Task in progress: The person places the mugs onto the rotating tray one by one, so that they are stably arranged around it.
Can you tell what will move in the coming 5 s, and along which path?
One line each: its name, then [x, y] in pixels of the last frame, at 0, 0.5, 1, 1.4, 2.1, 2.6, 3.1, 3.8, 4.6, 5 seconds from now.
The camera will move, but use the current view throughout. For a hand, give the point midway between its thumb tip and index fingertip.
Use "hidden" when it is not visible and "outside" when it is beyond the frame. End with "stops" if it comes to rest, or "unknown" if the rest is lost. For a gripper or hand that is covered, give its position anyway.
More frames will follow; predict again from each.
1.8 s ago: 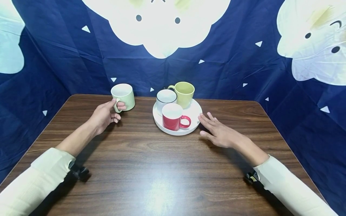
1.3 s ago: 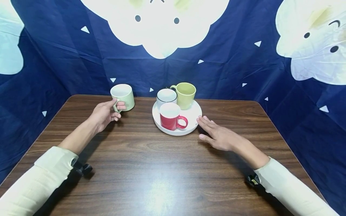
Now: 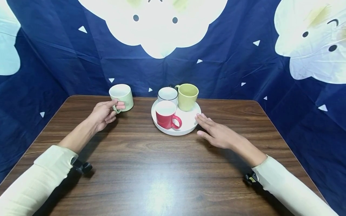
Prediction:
pale green ribbed mug: [122, 98] [120, 98] [119, 98] [118, 98] [119, 102] [121, 104] [120, 104] [120, 105] [119, 108] [121, 110]
left hand: [116, 101] [115, 101] [114, 102] [114, 104] [113, 109] [114, 111] [113, 112] [112, 112] [111, 116] [111, 120]

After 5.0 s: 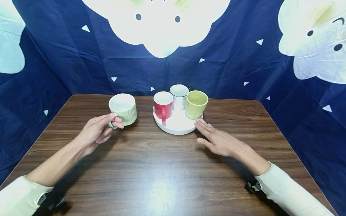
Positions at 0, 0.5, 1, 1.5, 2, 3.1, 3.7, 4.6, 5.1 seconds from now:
pale green ribbed mug: [123, 109] [128, 113] [133, 114] [139, 117] [145, 118] [156, 118] [162, 118] [170, 115] [172, 112]
left hand: [113, 118] [116, 123] [121, 126] [126, 129] [132, 130] [143, 130] [149, 130] [156, 127] [160, 123]

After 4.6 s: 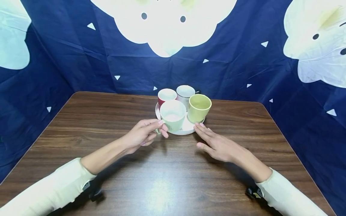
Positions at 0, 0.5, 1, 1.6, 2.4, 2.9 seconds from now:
left hand: [160, 127] [163, 123] [165, 121] [166, 119] [158, 113] [151, 113]

